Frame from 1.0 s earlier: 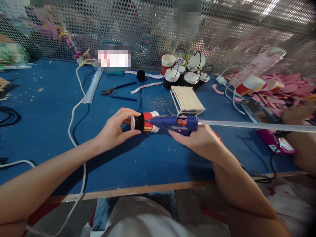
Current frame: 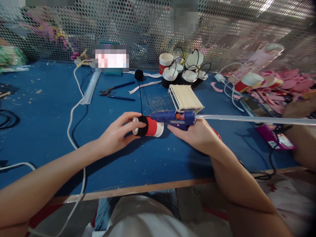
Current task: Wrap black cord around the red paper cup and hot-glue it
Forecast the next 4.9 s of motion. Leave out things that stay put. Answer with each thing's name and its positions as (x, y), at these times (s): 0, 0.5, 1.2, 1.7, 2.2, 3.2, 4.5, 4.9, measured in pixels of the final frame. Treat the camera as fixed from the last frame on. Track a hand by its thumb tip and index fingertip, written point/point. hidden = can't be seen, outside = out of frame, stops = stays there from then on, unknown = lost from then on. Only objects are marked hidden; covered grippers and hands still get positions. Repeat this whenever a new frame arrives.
red and white paper cup: (149, 128) (145, 122) (145, 122) (148, 126) (146, 122) (152, 133) (154, 137) (152, 137)
blue hot glue gun: (177, 118) (178, 121) (178, 121) (178, 119) (184, 102) (193, 99) stops
left hand: (139, 133)/(144, 126) (140, 133)/(138, 116) (140, 133)/(139, 116) (140, 136)/(143, 123) (139, 132)/(139, 115) (142, 141)/(148, 131) (144, 145)/(151, 132) (145, 144)/(146, 125)
right hand: (172, 127)/(171, 129) (171, 129)/(169, 130) (172, 129)/(170, 129) (171, 126)/(169, 128) (176, 113)/(179, 112) (141, 114)/(145, 128) (148, 115)/(154, 121) (146, 117)/(151, 123)

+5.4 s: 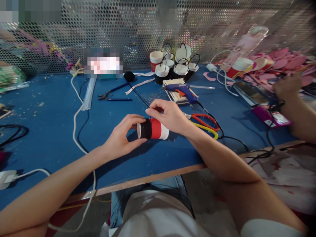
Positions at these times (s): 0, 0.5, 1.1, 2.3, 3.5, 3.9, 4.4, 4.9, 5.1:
red and white paper cup: (153, 129) (153, 130) (153, 131) (148, 125) (145, 120) stops
blue hot glue gun: (183, 90) (183, 90) (183, 90) (180, 88) (172, 109) (172, 109) (173, 112) (173, 114) (173, 115)
left hand: (146, 140)/(147, 122) (145, 139)/(148, 125) (146, 141)/(148, 125) (142, 136)/(144, 118) (138, 128)/(141, 116) (140, 130)/(141, 116) (140, 130)/(140, 115) stops
right hand: (147, 110)/(151, 115) (146, 113)/(150, 118) (145, 114)/(148, 117) (185, 95)/(187, 90) (164, 120)/(166, 121) (166, 119)/(166, 122) (165, 121)/(167, 122) (167, 122)/(171, 124) (167, 122)/(171, 123)

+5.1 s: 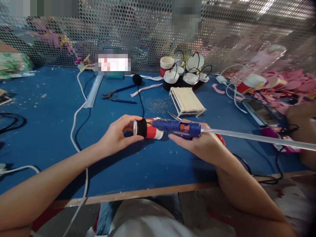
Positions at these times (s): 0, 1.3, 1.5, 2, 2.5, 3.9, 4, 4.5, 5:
blue hot glue gun: (181, 128) (182, 130) (182, 129) (182, 130) (183, 128) (181, 131) (181, 131) (184, 123) (189, 89)
right hand: (172, 134)/(176, 136) (174, 135)/(174, 140) (174, 134)/(173, 137) (175, 138)/(172, 139) (175, 134)/(173, 137) (173, 137)/(174, 139) (173, 137)/(174, 140) (172, 133)/(174, 132) (186, 95)/(189, 103)

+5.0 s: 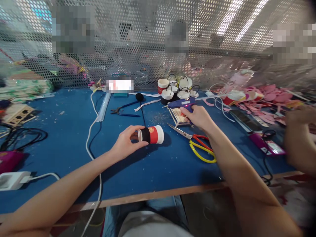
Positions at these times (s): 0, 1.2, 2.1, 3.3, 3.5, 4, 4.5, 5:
red and white paper cup: (151, 135) (159, 147) (161, 152) (159, 148) stops
black cord with its ball: (142, 112) (142, 112) (150, 116) stops
left hand: (147, 143)/(145, 129) (153, 158)/(155, 140) (154, 162)/(156, 140) (153, 160)/(156, 142) (154, 156)/(152, 140) (154, 159)/(155, 142) (153, 158)/(155, 143) (153, 157)/(155, 141)
right hand: (180, 109)/(184, 115) (158, 123)/(157, 133) (157, 132)/(157, 134) (156, 132)/(159, 136) stops

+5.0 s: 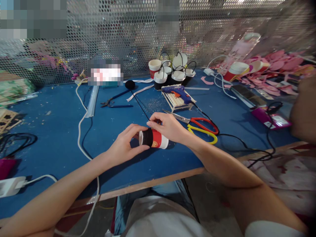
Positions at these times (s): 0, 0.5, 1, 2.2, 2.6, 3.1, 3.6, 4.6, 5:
red and white paper cup: (154, 138) (158, 145) (148, 131) (144, 126) (143, 125) (144, 126) (143, 126) (146, 128) (146, 126)
blue hot glue gun: (178, 92) (178, 92) (177, 90) (172, 112) (171, 116) (172, 118) (172, 120) (174, 116) (175, 117)
black cord with its ball: (139, 104) (139, 107) (132, 102) stops
left hand: (148, 146)/(148, 130) (150, 154)/(153, 135) (141, 139)/(144, 124) (139, 135)/(140, 121) (139, 134)/(140, 120) (140, 135)/(138, 120) (141, 133)/(138, 119) (141, 136)/(142, 125) (139, 135)/(143, 126)
right hand: (148, 122)/(151, 126) (146, 121)/(150, 125) (179, 97)/(178, 95) (164, 121)/(167, 123) (166, 125)/(166, 124) (168, 125)/(168, 125) (168, 126)/(167, 130) (170, 123)/(167, 125) (171, 124)/(169, 125)

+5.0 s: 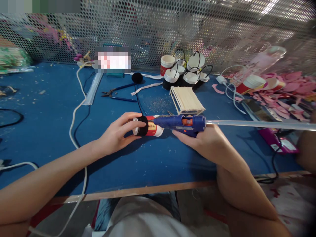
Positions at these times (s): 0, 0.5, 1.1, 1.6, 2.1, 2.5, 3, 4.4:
red and white paper cup: (149, 127) (150, 128) (148, 127) (146, 126) (147, 125) (148, 128) (149, 128) (156, 139)
blue hot glue gun: (184, 122) (185, 122) (183, 125) (181, 127) (182, 125) (182, 122) (185, 104) (200, 100)
black cord with its ball: (137, 97) (137, 97) (137, 97) (137, 97) (137, 97) (137, 97) (137, 97) (147, 98)
left hand: (139, 135)/(145, 126) (138, 135)/(145, 130) (140, 136)/(143, 120) (141, 132)/(140, 118) (142, 134)/(140, 118) (142, 139)/(144, 120) (142, 140)/(145, 123) (145, 149)/(151, 132)
right hand: (178, 130)/(175, 131) (178, 129)/(175, 130) (179, 129)/(174, 134) (185, 133)/(173, 137) (182, 130)/(174, 134) (177, 129)/(172, 132) (177, 116)/(179, 115) (150, 120)/(148, 120)

